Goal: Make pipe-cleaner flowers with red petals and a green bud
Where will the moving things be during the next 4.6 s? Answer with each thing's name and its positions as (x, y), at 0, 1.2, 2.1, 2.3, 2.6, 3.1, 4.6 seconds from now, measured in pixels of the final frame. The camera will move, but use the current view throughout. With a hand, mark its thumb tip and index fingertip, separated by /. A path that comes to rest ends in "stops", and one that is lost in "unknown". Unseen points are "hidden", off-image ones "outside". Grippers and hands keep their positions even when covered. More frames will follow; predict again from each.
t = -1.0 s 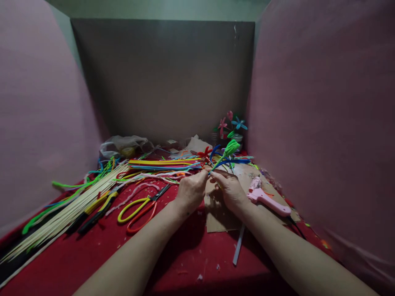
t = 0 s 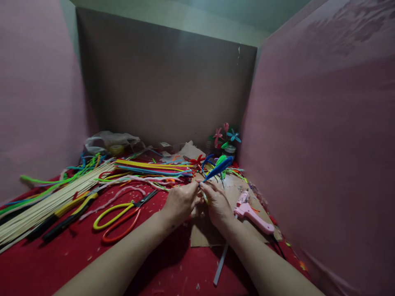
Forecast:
green pipe-cleaner bud with blue leaf on a stem: (216, 169) (208, 172) (210, 171) (209, 171) (208, 170) (207, 168) (204, 169)
left hand: (199, 193)/(201, 193) (196, 195)/(196, 198) (197, 192)/(198, 197) (194, 195)/(196, 199) (194, 190)/(194, 200) (198, 187)/(197, 196) (198, 187)/(197, 196)

